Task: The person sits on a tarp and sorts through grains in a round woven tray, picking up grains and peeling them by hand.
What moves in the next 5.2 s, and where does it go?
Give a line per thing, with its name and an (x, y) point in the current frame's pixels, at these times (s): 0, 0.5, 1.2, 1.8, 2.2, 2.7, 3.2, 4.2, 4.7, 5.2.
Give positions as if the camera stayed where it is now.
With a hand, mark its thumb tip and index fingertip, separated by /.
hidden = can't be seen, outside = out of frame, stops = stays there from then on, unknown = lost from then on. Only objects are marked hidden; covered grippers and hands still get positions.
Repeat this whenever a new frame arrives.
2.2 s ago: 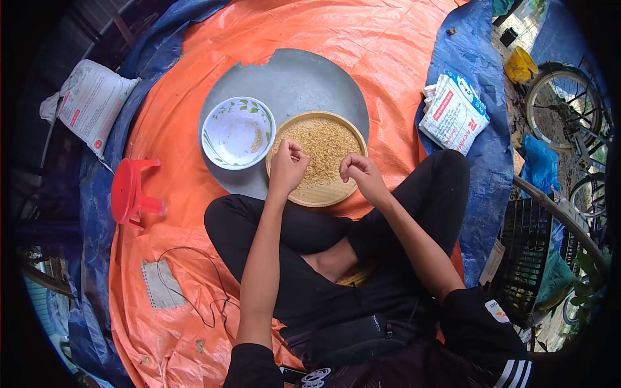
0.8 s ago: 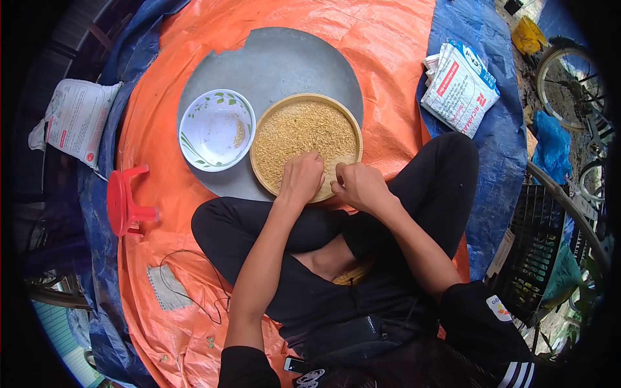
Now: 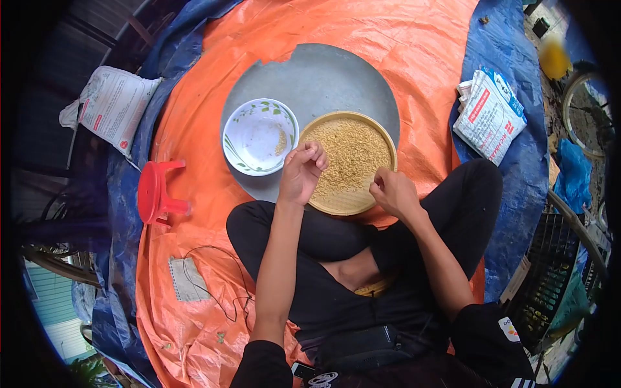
left hand: (311, 149)/(313, 154) (261, 139)/(265, 143) (334, 172)/(334, 170) (325, 164)/(323, 165) (299, 163)/(297, 164) (288, 169)/(287, 170) (352, 184)/(351, 184) (347, 176)/(347, 178) stops
right hand: (374, 184)/(379, 184) (372, 189)/(377, 187) (371, 188)/(376, 186) (365, 190)/(368, 186) (355, 194)/(358, 190) (322, 199)/(318, 200) (359, 182)/(356, 175) (378, 195)/(380, 190) (381, 220)/(388, 206) (380, 220)/(387, 207)

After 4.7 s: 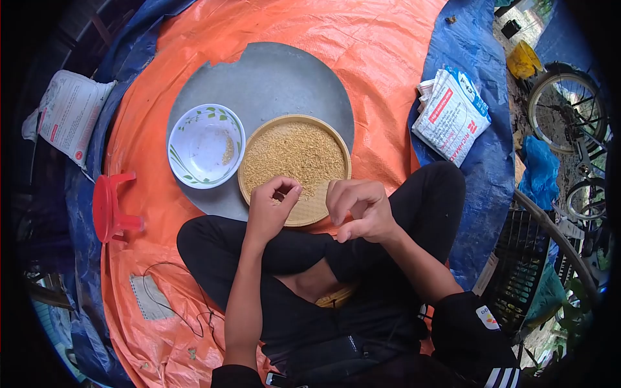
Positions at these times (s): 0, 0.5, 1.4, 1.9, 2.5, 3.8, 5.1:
pinch of yellow grains: (297, 186) (299, 187) (307, 199) (309, 202) (312, 200) (308, 179) (308, 182)
left hand: (298, 188)/(298, 189) (298, 188)/(298, 189) (302, 202)/(304, 199) (304, 205)/(307, 204) (308, 201)/(310, 201) (296, 185)/(302, 183) (305, 190)/(300, 185)
right hand: (333, 242)/(339, 225) (331, 242)/(339, 226) (308, 201)/(320, 202) (312, 204)/(323, 206) (314, 201)/(324, 199) (312, 178)/(317, 181) (316, 179)/(320, 189)

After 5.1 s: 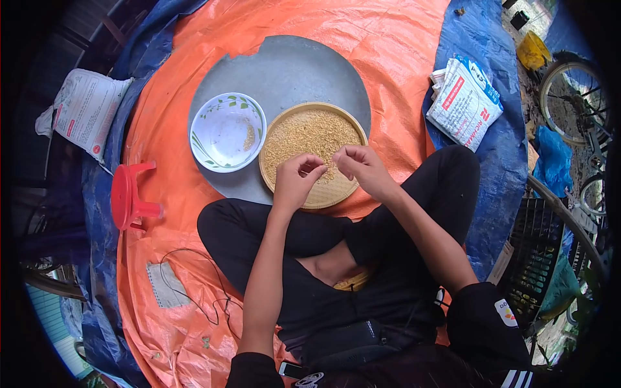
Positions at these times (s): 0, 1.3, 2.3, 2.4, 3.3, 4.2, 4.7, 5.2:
pinch of yellow grains: (328, 163) hidden (324, 163) (324, 162) (327, 165) (328, 168) (284, 174) (304, 173)
left hand: (325, 171)/(320, 167) (320, 170)/(320, 168) (321, 161)/(317, 148) (321, 162)/(318, 148) (321, 168)/(321, 153) (324, 171)/(317, 151) (282, 179)/(289, 140) (305, 178)/(302, 146)

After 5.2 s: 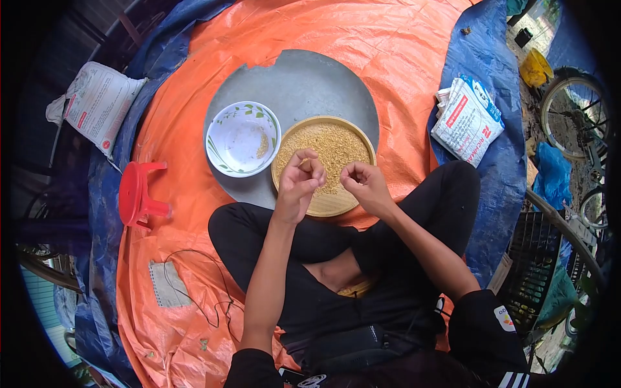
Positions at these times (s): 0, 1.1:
pinch of yellow grains: (318, 180) (338, 181)
left hand: (319, 185)/(318, 156) (335, 183)/(335, 167)

